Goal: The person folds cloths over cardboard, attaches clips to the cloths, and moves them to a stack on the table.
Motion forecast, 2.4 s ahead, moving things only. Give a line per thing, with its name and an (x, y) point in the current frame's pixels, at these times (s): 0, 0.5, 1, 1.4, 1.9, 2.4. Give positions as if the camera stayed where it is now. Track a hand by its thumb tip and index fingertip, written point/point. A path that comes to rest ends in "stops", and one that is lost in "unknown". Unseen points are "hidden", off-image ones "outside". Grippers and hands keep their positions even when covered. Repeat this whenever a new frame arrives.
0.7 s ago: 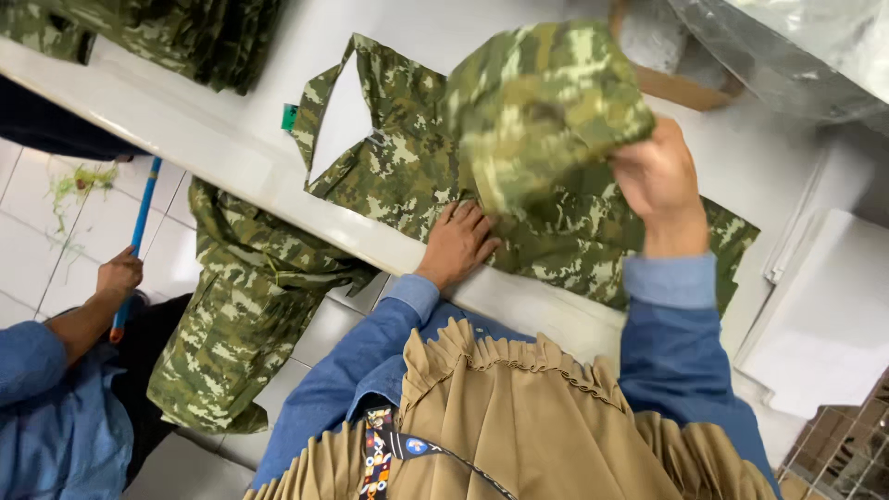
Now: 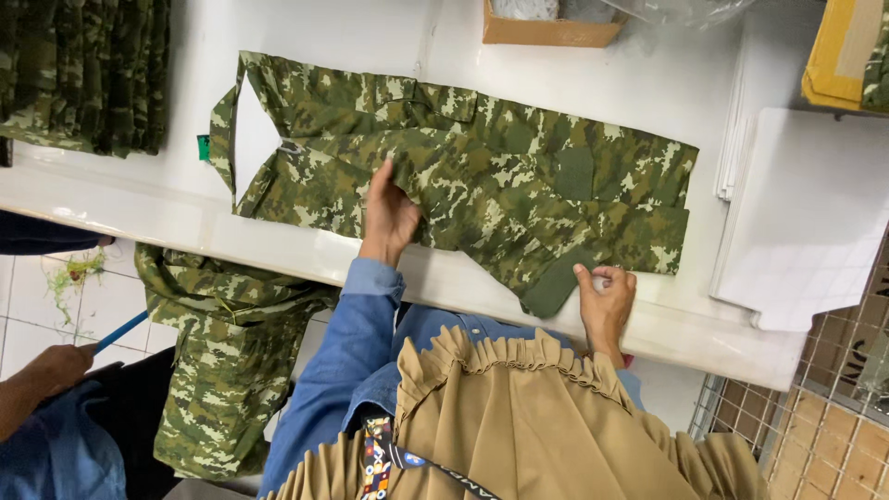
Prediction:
green camouflage shirt with white cardboard insert: (456, 174) (453, 160) (452, 160) (448, 159) (443, 164) (433, 172)
left hand: (391, 167)/(402, 167) (391, 168)/(404, 148) (391, 181)/(348, 160) (509, 209)/(499, 170) (513, 209)/(504, 170) (550, 271)/(526, 243)
right hand: (577, 275)/(596, 280) (640, 184)/(657, 176) (611, 194)/(641, 166) (580, 197)/(605, 165) (585, 216)/(633, 195) (511, 179)/(525, 139)

